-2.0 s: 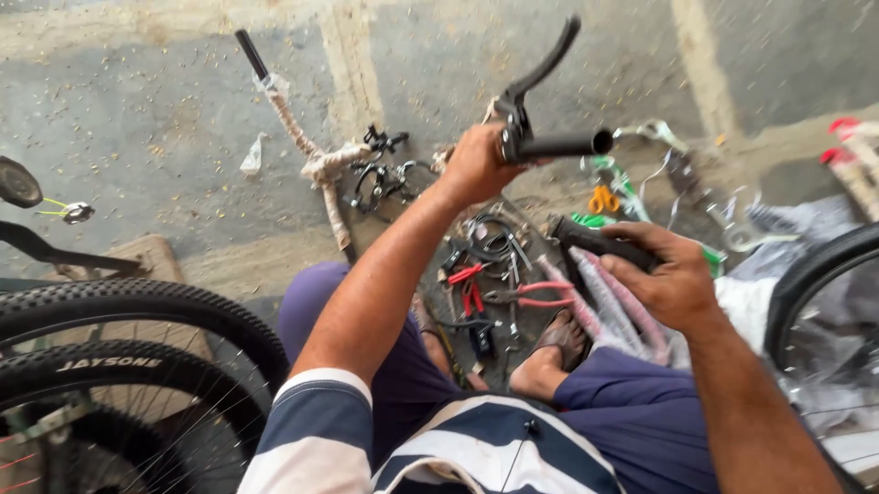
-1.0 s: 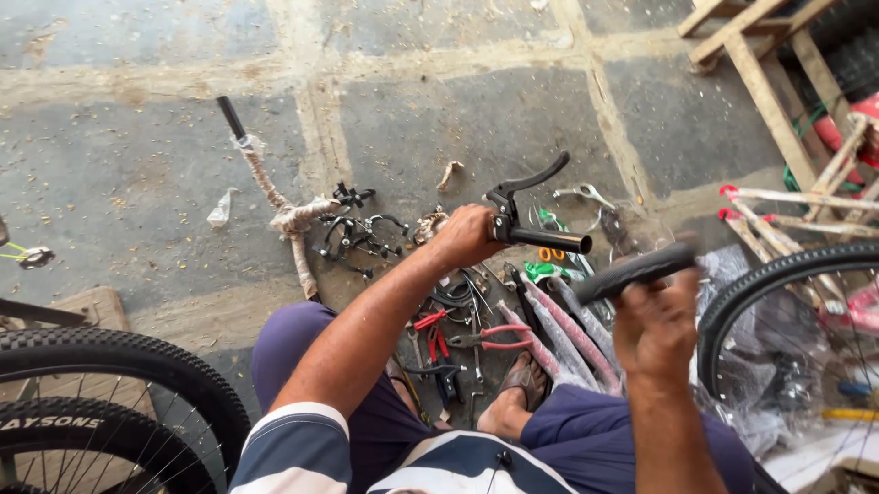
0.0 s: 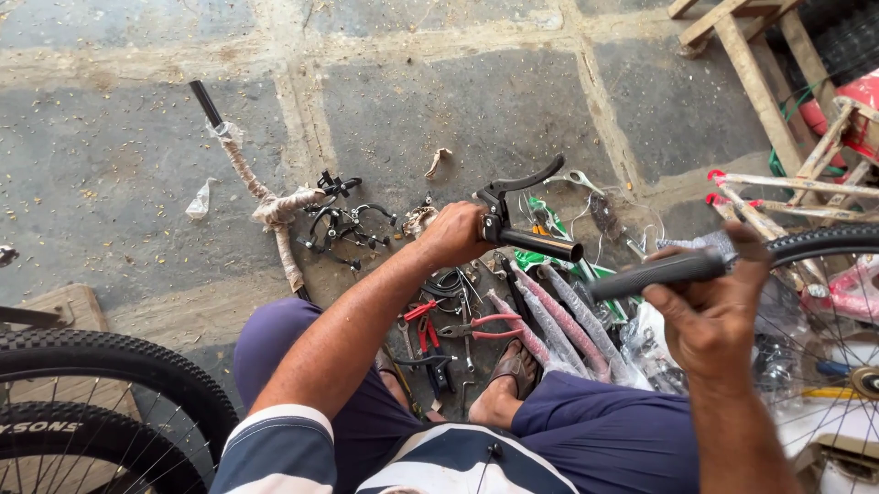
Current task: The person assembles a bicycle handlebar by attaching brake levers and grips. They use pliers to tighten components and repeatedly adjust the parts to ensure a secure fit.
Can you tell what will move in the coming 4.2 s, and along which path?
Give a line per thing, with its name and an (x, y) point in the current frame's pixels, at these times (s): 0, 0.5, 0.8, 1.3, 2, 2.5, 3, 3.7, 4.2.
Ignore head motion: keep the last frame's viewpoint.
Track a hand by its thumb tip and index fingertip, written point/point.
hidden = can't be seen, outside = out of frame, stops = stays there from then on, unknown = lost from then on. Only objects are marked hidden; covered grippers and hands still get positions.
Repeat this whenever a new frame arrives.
paper-wrapped handlebar with brake levers: (423, 220) (423, 230) (424, 237) (424, 233) (425, 239) (426, 240) (421, 238) (427, 244) (414, 222)
black rubber handlebar grip: (657, 274) (613, 297) (599, 314) (609, 303) (604, 312) (608, 302) (601, 291) (607, 308) (557, 237)
left hand: (498, 242)/(482, 230) (492, 256)/(484, 241) (501, 261)/(485, 254) (498, 256)/(489, 247) (499, 268)/(493, 254) (504, 261)/(492, 255) (494, 260)/(485, 252) (498, 272)/(492, 262) (480, 227)/(471, 223)
right hand: (662, 294)/(723, 237) (615, 301)/(613, 286) (600, 336)/(595, 300) (615, 329)/(611, 277) (623, 332)/(606, 295) (628, 318)/(599, 285) (614, 311)/(597, 273) (565, 312)/(612, 312) (598, 217)/(617, 187)

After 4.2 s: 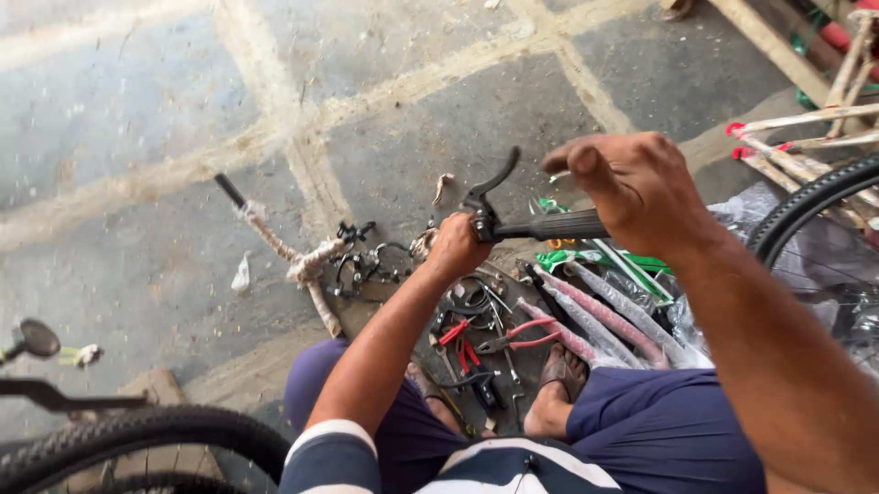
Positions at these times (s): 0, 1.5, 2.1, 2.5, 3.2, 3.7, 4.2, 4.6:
paper-wrapped handlebar with brake levers: (430, 244) (400, 221) (407, 228) (411, 232) (420, 237) stops
black rubber handlebar grip: (571, 225) (439, 86) (461, 98) (468, 113) (485, 127) (485, 144) (479, 146) (471, 143)
red-handled pliers: (521, 336) (551, 243) (622, 37) (683, 19) (634, 122) (536, 131) (626, 118) (641, 108)
left hand: (494, 234)/(484, 232) (437, 152)/(425, 154) (447, 157)/(429, 161) (458, 166)/(444, 162) (470, 169)/(458, 160) (472, 177)/(469, 166) (476, 176)/(465, 165) (472, 175)/(458, 165)
right hand: (580, 194)/(599, 160) (571, 259)/(571, 252) (612, 63)/(608, 14) (613, 62)/(622, 7) (597, 135)/(613, 94) (579, 148)/(580, 125) (587, 149)/(600, 117) (586, 140)/(613, 84)

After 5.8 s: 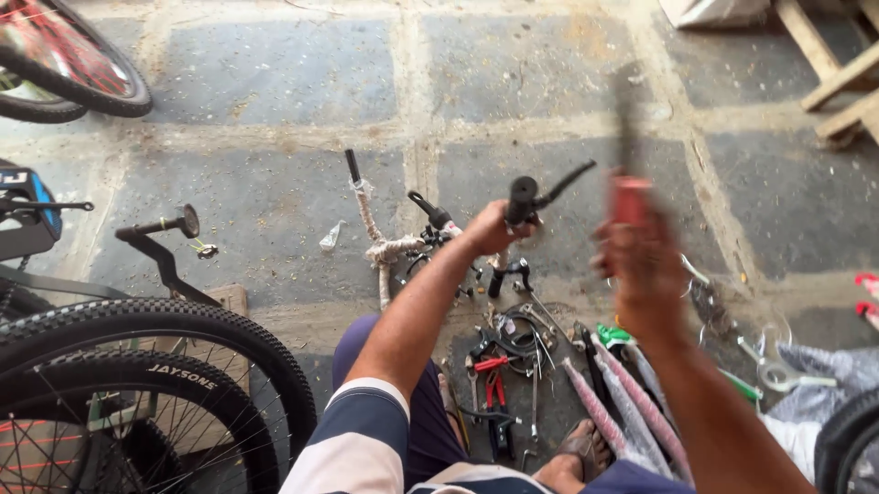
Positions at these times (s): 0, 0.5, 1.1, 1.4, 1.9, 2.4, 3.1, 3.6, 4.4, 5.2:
paper-wrapped handlebar with brake levers: (494, 258) (496, 256) (501, 261) (501, 262) (478, 243) (475, 241) (476, 242) (477, 245) (494, 266) (521, 336)
black rubber handlebar grip: (522, 198) (537, 197) (543, 202) (544, 200) (533, 192) (531, 193) (532, 200) (533, 201) (461, 195) (452, 225)
red-handled pliers: (629, 185) (714, 146) (621, 175) (635, 173) (611, 205) (571, 234) (586, 203) (590, 211) (501, 423) (509, 429)
left hand: (537, 232)/(541, 219) (544, 233)/(548, 220) (549, 236)/(553, 224) (551, 236)/(553, 225) (545, 219)/(532, 198) (545, 220)/(530, 202) (545, 220)/(530, 203) (545, 223)/(532, 206) (506, 224)/(494, 204) (482, 225)/(480, 234)
right hand: (621, 236)/(629, 203) (671, 181)/(706, 133) (639, 208)/(641, 164) (642, 210)/(655, 165) (621, 239)/(596, 215) (578, 241)/(570, 243) (622, 226)/(600, 187) (639, 226)/(612, 192) (518, 444)/(510, 402) (554, 422)/(546, 417)

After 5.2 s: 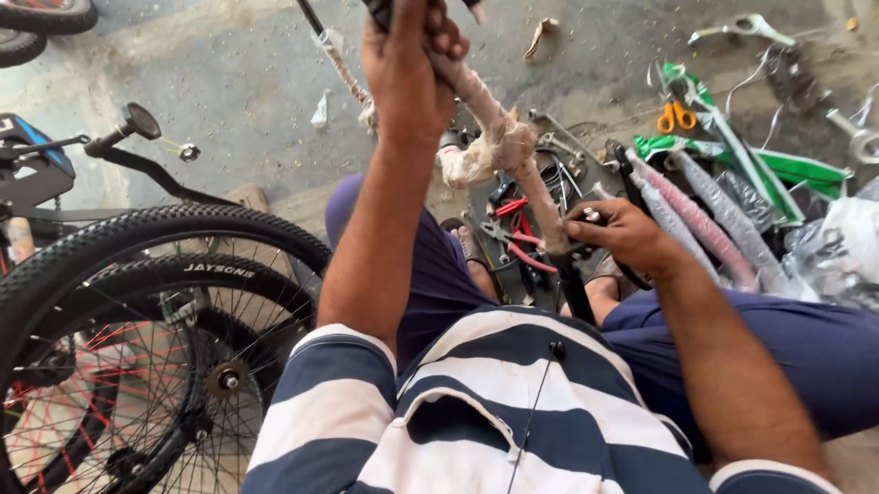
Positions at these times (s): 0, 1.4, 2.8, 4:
paper-wrapped handlebar with brake levers: (508, 141) (500, 147) (487, 148) (473, 173)
black rubber handlebar grip: (376, 7) (336, 15) (276, 14) (296, 48)
left hand: outside/(419, 11) (383, 20)/(399, 37) (384, 37)/(384, 36) (409, 77)/(403, 59)
right hand: (568, 231)/(562, 229) (572, 241)/(592, 223) (589, 164)/(609, 132) (470, 227)/(500, 162)

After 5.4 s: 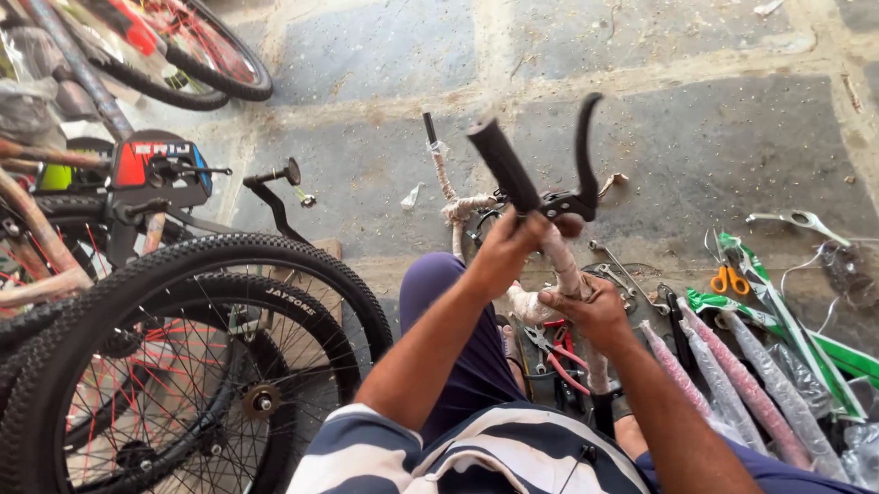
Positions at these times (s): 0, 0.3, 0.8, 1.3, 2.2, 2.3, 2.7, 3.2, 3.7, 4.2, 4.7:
paper-wrapped handlebar with brake levers: (569, 288) (569, 289) (554, 270) (526, 241) (501, 230) (501, 232) (493, 250) (492, 251) (497, 252) (504, 251) (506, 254)
black rubber handlebar grip: (503, 165) (492, 171) (486, 218) (437, 222) (471, 240) (478, 244) (464, 272) (465, 269) (481, 270) (492, 268) (496, 270)
small metal hex key: (594, 419) (594, 419) (594, 419) (594, 419) (558, 350) (554, 342) (535, 307) (499, 250) (505, 242) (514, 247) (516, 266)
left hand: (554, 227)/(567, 215) (555, 229)/(564, 226) (552, 239)/(542, 220) (510, 222)/(493, 203) (510, 242)/(488, 200) (502, 251)/(488, 201) (488, 274)/(476, 229) (494, 270)/(474, 229) (500, 270)/(476, 240) (507, 268)/(487, 235) (499, 271)/(492, 239)
right hand: (545, 298)/(556, 299) (545, 304)/(551, 303) (696, 290)/(696, 285) (640, 376)/(650, 367) (578, 407)/(581, 412) (582, 401)/(581, 402) (536, 319)/(535, 310) (507, 263)/(505, 252) (510, 253)/(511, 242) (519, 255)/(517, 247) (522, 260)/(525, 251)

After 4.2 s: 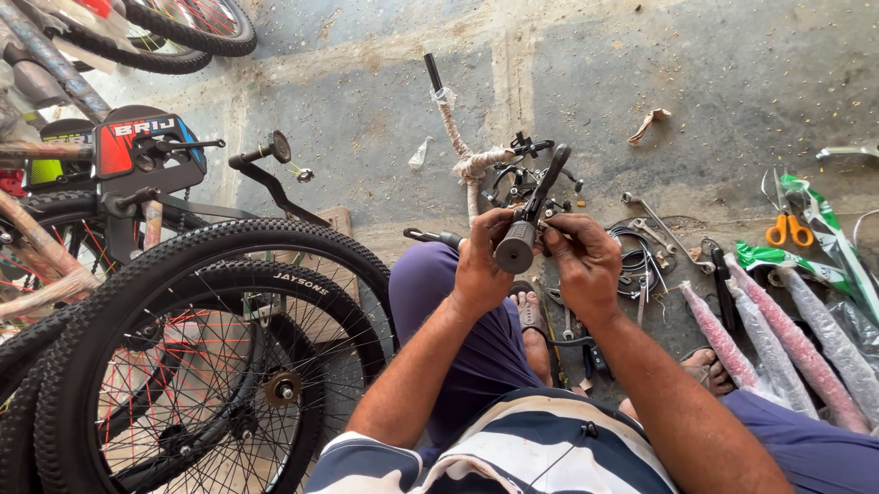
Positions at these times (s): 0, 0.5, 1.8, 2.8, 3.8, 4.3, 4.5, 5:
paper-wrapped handlebar with brake levers: (530, 228) (532, 230) (545, 231) (532, 230) (368, 331) stops
black rubber handlebar grip: (516, 248) (521, 249) (544, 246) (524, 236) (95, 451) (103, 458) (107, 461) (115, 478)
small metal hex key: (544, 231) (546, 250) (561, 230) (558, 201) (544, 321) (489, 308) (490, 306) (505, 326)
left hand: (534, 247)/(509, 210) (525, 250)/(515, 213) (532, 249)/(523, 211) (528, 234)/(528, 199) (343, 329)/(314, 326) (333, 342)/(312, 328) (336, 343)/(314, 329) (341, 350)/(319, 336)
right hand: (548, 232)/(546, 223) (551, 237)/(555, 225) (558, 254)/(574, 219) (565, 217)/(563, 218) (554, 328)/(555, 311) (507, 311)/(504, 299) stops

